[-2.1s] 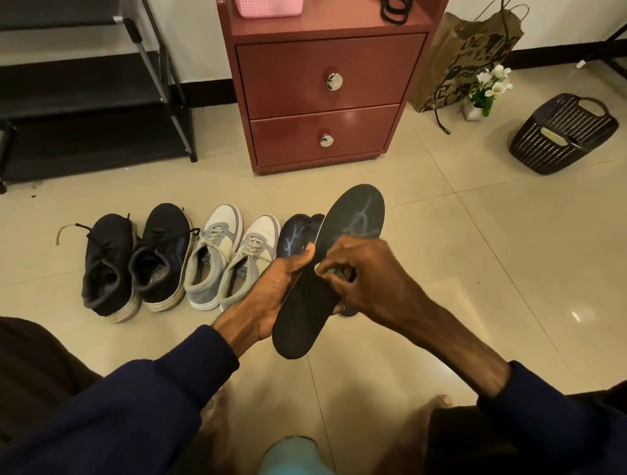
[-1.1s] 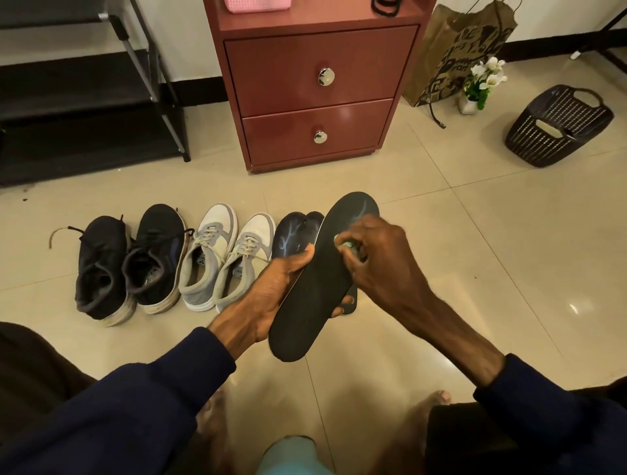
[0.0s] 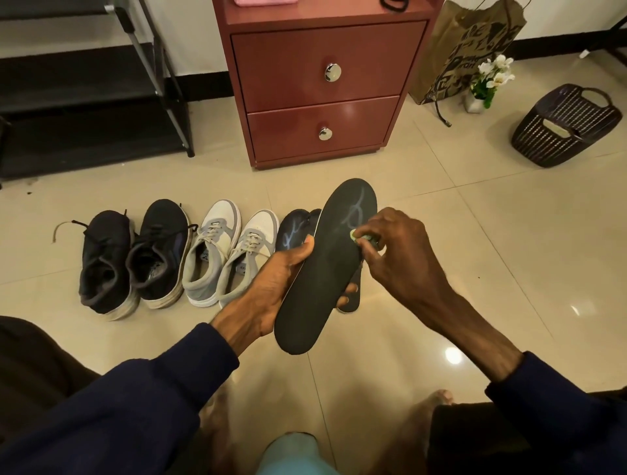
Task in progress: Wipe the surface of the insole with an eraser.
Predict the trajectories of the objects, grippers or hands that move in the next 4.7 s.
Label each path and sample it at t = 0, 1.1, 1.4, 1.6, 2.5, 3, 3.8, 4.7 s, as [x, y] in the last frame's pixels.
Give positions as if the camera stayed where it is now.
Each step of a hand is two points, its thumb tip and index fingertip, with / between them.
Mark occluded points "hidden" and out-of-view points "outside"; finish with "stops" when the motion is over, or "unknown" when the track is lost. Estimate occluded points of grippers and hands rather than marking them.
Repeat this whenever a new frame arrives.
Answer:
small green eraser: [358, 235] [354, 237] [336, 250] [334, 251] [323, 275] [363, 230] [361, 240] [324, 281]
left hand: [314, 240]/[349, 258] [312, 240]/[344, 255] [315, 240]/[343, 254] [318, 244]/[345, 262] [318, 241]/[344, 260] [323, 246]/[353, 270] [324, 248]/[347, 274] [320, 242]/[340, 258]
right hand: [364, 243]/[360, 233] [357, 251]/[354, 240] [343, 257]/[337, 249] [335, 265]/[329, 253] [337, 274]/[330, 266] [362, 235]/[360, 226] [357, 245]/[355, 238] [332, 282]/[325, 274]

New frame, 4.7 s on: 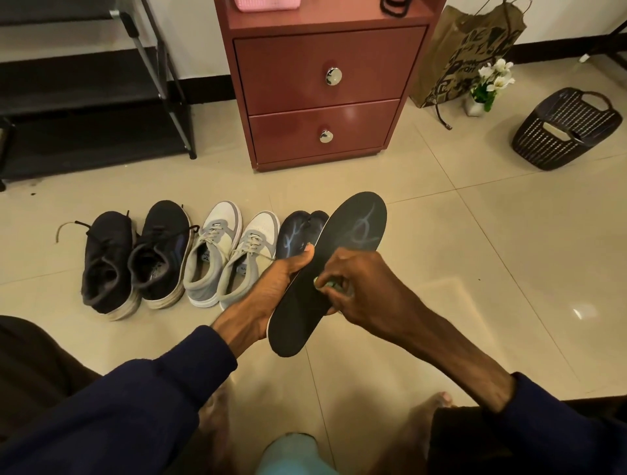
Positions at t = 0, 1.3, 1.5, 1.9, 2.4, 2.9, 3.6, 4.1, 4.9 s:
black insole: [323, 273] [316, 288] [316, 294] [317, 298] [312, 305] stops
small green eraser: [323, 283] [337, 263] [337, 257] [329, 271] [318, 289] [331, 275] [334, 274] [358, 246] [366, 245]
left hand: [319, 245]/[340, 261] [307, 238]/[346, 260] [311, 241]/[350, 258] [319, 245]/[346, 259] [305, 244]/[336, 263] [308, 238]/[346, 260] [310, 240]/[345, 261] [309, 244]/[353, 274] [311, 244]/[351, 272]
right hand: [331, 285]/[324, 276] [343, 273]/[338, 265] [339, 268]/[334, 260] [328, 282]/[322, 275] [320, 296]/[313, 287] [337, 281]/[329, 276] [337, 277]/[332, 270] [359, 252]/[353, 246] [366, 253]/[361, 246]

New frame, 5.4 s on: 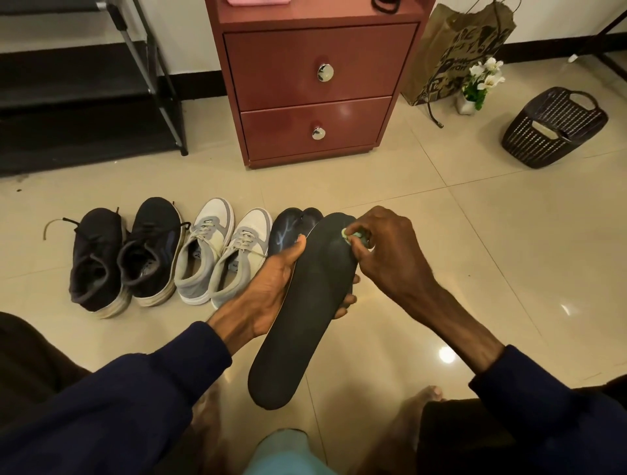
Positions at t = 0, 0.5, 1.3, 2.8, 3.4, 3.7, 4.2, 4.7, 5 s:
small green eraser: [350, 234] [322, 268] [321, 270] [352, 247] [348, 243] [330, 262] [357, 236] [348, 245] [357, 229]
left hand: [304, 239]/[347, 264] [301, 243]/[336, 262] [301, 243]/[334, 261] [304, 242]/[347, 272] stops
right hand: [347, 247]/[344, 237] [322, 278]/[316, 270] [322, 280]/[316, 275] [342, 272]/[340, 261] [353, 250]/[349, 242] [334, 268]/[330, 264] [359, 246]/[354, 238] [342, 255]/[341, 247] [353, 240]/[350, 231]

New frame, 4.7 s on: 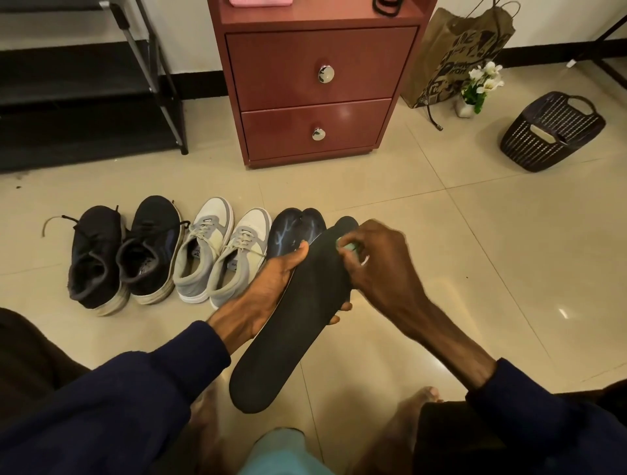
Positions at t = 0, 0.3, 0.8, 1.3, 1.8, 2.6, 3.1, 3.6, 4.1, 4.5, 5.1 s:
small green eraser: [346, 245] [355, 230] [330, 252] [325, 269] [355, 243] [352, 254] [349, 253] [337, 270] [362, 244] [362, 243] [332, 271]
right hand: [341, 255]/[339, 247] [352, 241]/[349, 232] [324, 261]/[320, 254] [334, 266]/[329, 260] [355, 250]/[351, 242] [350, 267]/[347, 259] [346, 267]/[342, 262] [341, 275]/[335, 269] [359, 254]/[355, 248] [359, 255]/[357, 248] [336, 266]/[332, 262]

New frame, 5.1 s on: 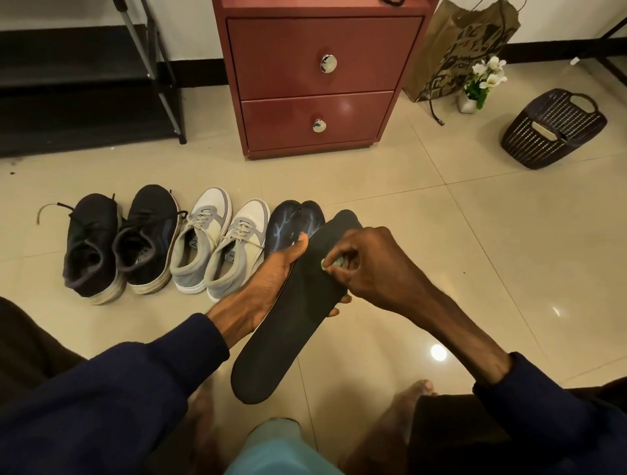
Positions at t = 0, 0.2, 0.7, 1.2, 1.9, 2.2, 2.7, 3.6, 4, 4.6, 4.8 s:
small green eraser: [331, 262] [361, 224] [338, 248] [322, 265] [355, 226] [355, 222] [359, 225] [336, 240] [351, 234] [334, 269] [358, 239]
right hand: [335, 258]/[331, 253] [356, 235]/[354, 228] [335, 256]/[331, 252] [326, 270]/[321, 265] [353, 233]/[351, 226] [356, 231]/[354, 224] [359, 231]/[356, 225] [327, 259]/[322, 252] [341, 253]/[338, 247] [344, 262]/[339, 257] [350, 257]/[347, 250]

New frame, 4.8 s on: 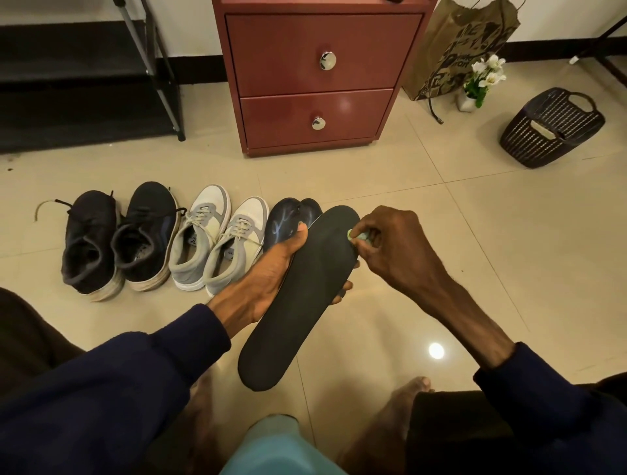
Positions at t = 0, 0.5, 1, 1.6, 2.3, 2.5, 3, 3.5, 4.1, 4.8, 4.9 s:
small green eraser: [357, 235] [342, 263] [345, 232] [347, 252] [359, 227] [339, 243] [352, 224] [350, 237] [352, 243] [323, 245] [308, 265]
right hand: [348, 253]/[346, 246] [341, 267]/[337, 265] [353, 236]/[349, 228] [348, 258]/[345, 254] [356, 238]/[353, 229] [341, 247]/[337, 243] [354, 232]/[351, 224] [349, 247]/[345, 241] [351, 252]/[349, 245] [317, 261]/[312, 254] [309, 271]/[303, 265]

